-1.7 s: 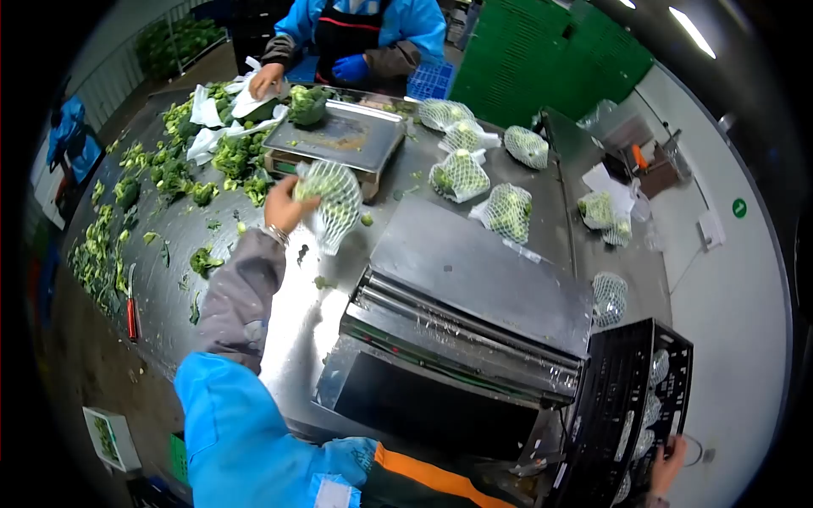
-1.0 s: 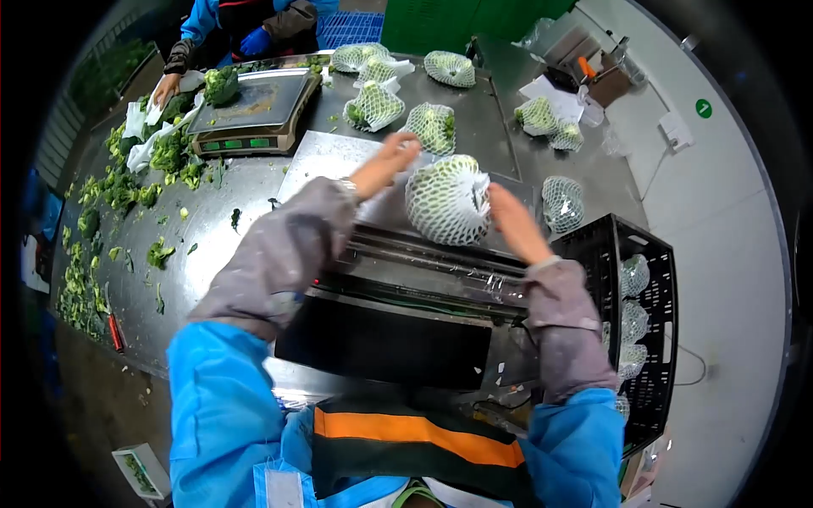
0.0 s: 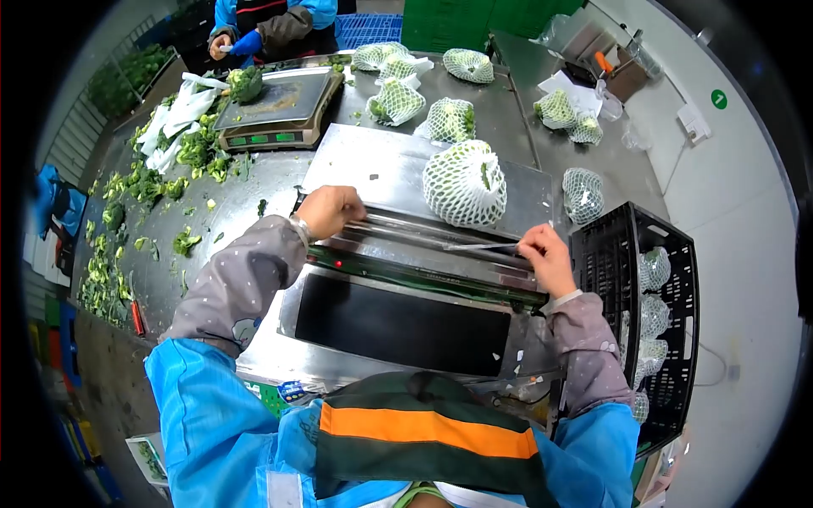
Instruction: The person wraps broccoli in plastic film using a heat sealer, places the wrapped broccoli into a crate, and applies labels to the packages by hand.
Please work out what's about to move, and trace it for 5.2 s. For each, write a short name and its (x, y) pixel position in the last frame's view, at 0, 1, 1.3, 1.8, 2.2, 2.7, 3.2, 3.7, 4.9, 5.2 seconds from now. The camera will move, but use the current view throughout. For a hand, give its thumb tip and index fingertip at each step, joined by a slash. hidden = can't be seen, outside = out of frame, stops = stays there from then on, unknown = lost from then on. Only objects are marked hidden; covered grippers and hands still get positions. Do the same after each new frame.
broccoli in white foam net: (464, 184) (467, 266) (436, 340) (447, 356) (460, 372) (457, 406) (451, 427) (573, 413) (619, 416) (617, 417)
left hand: (359, 212)/(359, 213) (420, 298)/(454, 259) (404, 358)/(417, 342) (366, 306)/(368, 316) (451, 317)/(469, 334) (478, 402)/(486, 387) (454, 427)/(478, 387) (546, 400)/(558, 395) (617, 398)/(641, 399) (632, 363)/(651, 353)
right hand: (522, 247)/(519, 246) (493, 311)/(478, 257) (462, 370)/(451, 347) (509, 354)/(498, 368) (499, 361)/(500, 357) (473, 452)/(487, 439) (461, 404)/(456, 380) (586, 444)/(619, 401) (653, 396)/(653, 400) (646, 397)/(664, 381)

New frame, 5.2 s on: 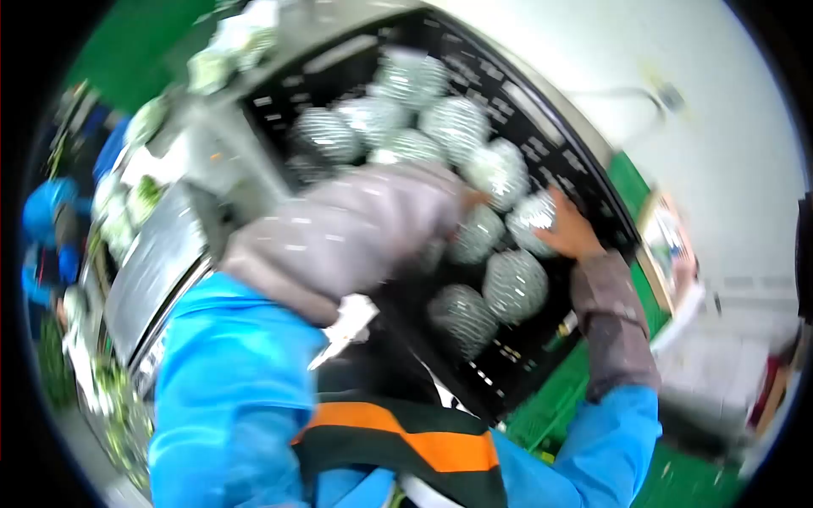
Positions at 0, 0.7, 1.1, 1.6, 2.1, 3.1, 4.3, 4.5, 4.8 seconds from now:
broccoli in white foam net: (118, 233) (118, 233) (118, 233) (118, 233) (102, 230) (118, 310) (204, 393) (227, 392) (213, 408)
left hand: (457, 220)/(485, 179) (201, 392)/(206, 399) (194, 401)/(198, 413) (204, 398)/(207, 405) (206, 398)/(210, 405) (133, 382)/(129, 365) (191, 424)/(201, 398) (210, 434)/(221, 420) (186, 433)/(194, 433)
right hand: (540, 230)/(553, 188) (488, 143)/(492, 109) (130, 197)/(120, 175) (105, 232)/(91, 217) (101, 210)/(86, 201) (181, 305)/(165, 309) (228, 394)/(229, 375) (269, 388)/(261, 366) (266, 381)/(268, 378)

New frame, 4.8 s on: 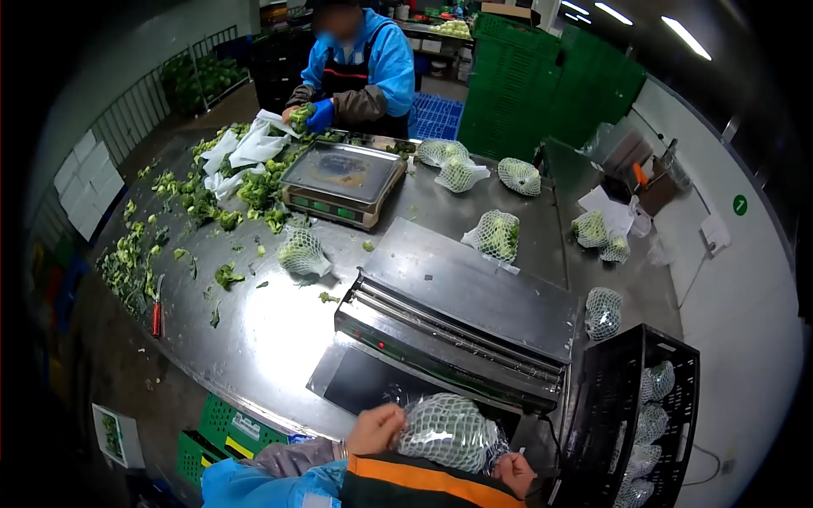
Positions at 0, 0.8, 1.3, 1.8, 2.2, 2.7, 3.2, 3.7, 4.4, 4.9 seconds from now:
broccoli in white foam net: (446, 433) (451, 447) (449, 480) (413, 453) (251, 364) (281, 377) stops
broccoli in white foam net: (302, 254) (302, 254) (302, 254) (302, 254) (302, 254) (296, 256) (365, 269) (497, 306) stops
left hand: (406, 422)/(405, 428) (446, 425)/(463, 427) (454, 459)/(461, 453) (394, 482)/(398, 433) (230, 357)/(243, 349) (253, 370)/(241, 353) (344, 249)/(356, 239) (456, 280)/(454, 282) (417, 309)/(416, 309) (437, 229)/(455, 220)
right hand: (505, 460)/(500, 458) (488, 439)/(494, 434) (453, 452)/(450, 443) (448, 473)/(431, 427) (315, 326)/(312, 283) (309, 254)/(299, 239) (385, 241)/(378, 221) (541, 295)/(538, 278) (543, 359)/(544, 360) (588, 285)/(583, 271)

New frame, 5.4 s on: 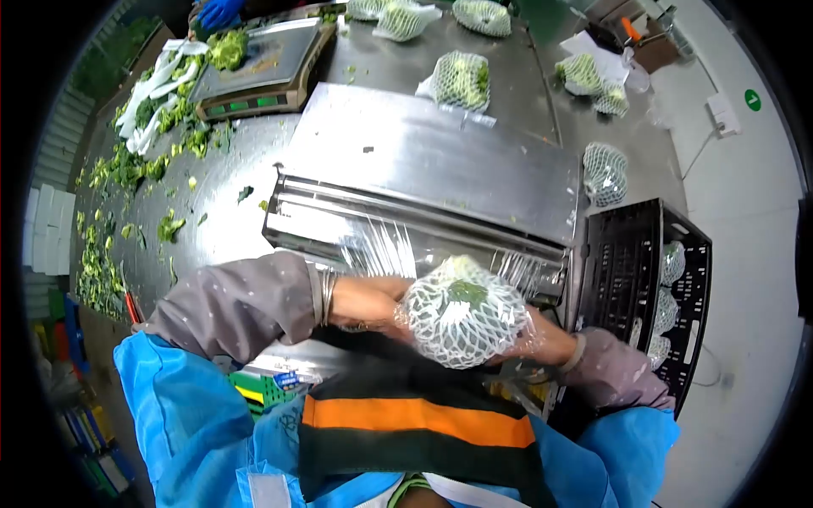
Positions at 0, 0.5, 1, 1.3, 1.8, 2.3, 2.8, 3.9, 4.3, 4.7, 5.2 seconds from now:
broccoli in white foam net: (462, 315) (432, 357) (416, 399) (406, 420) (398, 415) (274, 364) (238, 262) (235, 254) stops
large broccoli in white foam net: (579, 74) (579, 74) (579, 74) (579, 74) (579, 74) (579, 74) (579, 74) (579, 74) (573, 78) (541, 65) (470, 157)
left hand: (421, 326)/(440, 309) (374, 349)/(375, 357) (425, 340)/(441, 357) (425, 425)/(445, 395) (397, 424)/(411, 372) (243, 352)/(245, 321) (225, 239)/(220, 248) (393, 320)/(384, 320) (394, 316)/(385, 312) (399, 307)/(392, 298) (401, 296)/(390, 293)
right hand: (489, 343)/(474, 310) (506, 370)/(493, 378) (447, 374)/(465, 377) (435, 436)/(462, 421) (405, 375)/(407, 374) (300, 348)/(294, 313) (413, 211)/(404, 197) (588, 76)/(612, 74) (577, 90)/(589, 85) (560, 75)/(555, 74) (511, 151)/(496, 118)

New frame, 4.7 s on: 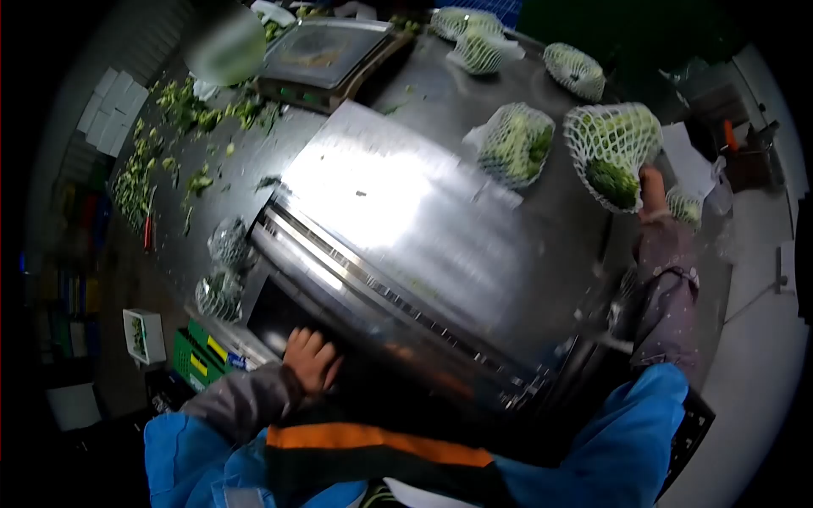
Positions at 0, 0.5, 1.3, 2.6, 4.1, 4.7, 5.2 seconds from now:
large broccoli in white foam net: (612, 152) (455, 252) (456, 257) (456, 257) (367, 412) (346, 418) (308, 440)
left hand: (337, 360)/(333, 351) (324, 361)/(314, 355) (309, 251)/(312, 222) (320, 233)/(320, 235) (293, 428)/(341, 401) (270, 381)/(273, 392) (329, 418)/(342, 429)
right hand: (630, 172)/(624, 169) (502, 266)/(505, 215) (494, 404)/(512, 385) (514, 376)/(511, 373) (356, 465)/(369, 404) (410, 470)/(396, 470) (319, 458)/(338, 465)

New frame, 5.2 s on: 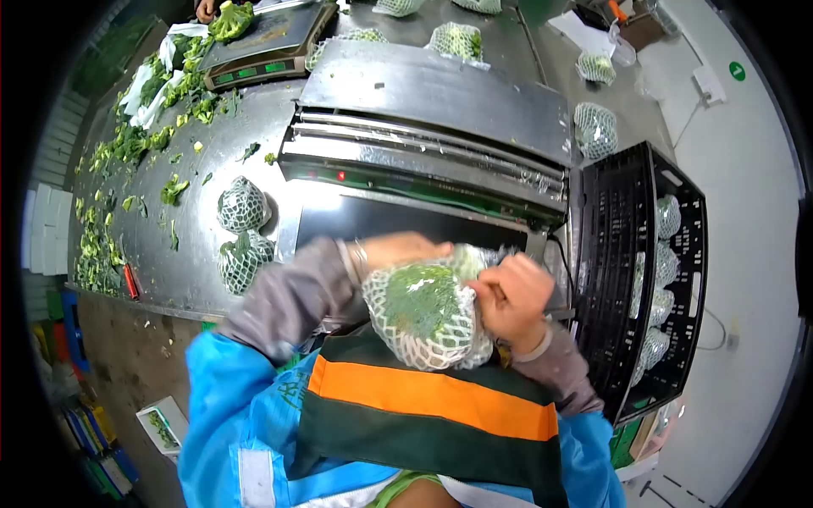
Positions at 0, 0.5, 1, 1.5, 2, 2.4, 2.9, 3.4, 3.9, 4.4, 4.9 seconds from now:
large broccoli in white foam net: (427, 311) (443, 362) (365, 351) (172, 303) (207, 295) stops
strip of blue labels: (288, 334) (288, 334) (288, 334) (288, 334) (288, 332) (292, 335) (440, 421) (536, 447) (524, 382) (631, 445) (604, 429)
blue and white label: hidden hidden hidden hidden hidden hidden hidden hidden (636, 382) (620, 376) hidden
left hand: (446, 248)/(456, 269) (465, 335)/(472, 317) (321, 396)/(329, 321) (158, 314)/(156, 298) (202, 321)/(186, 312) (290, 334)/(291, 329) (451, 415)/(441, 417) (558, 460)/(546, 452) (547, 401)/(543, 394) (653, 451)/(655, 442) (623, 434)/(629, 418)
right hand: (465, 281)/(485, 279) (445, 335)/(446, 309) (410, 373)/(379, 294) (296, 326)/(286, 307) (304, 346)/(298, 332) (315, 345)/(309, 337) (474, 432)/(473, 423) (562, 457)/(563, 450) (640, 378)/(647, 368) (619, 379)/(627, 361) (635, 425)/(629, 418)

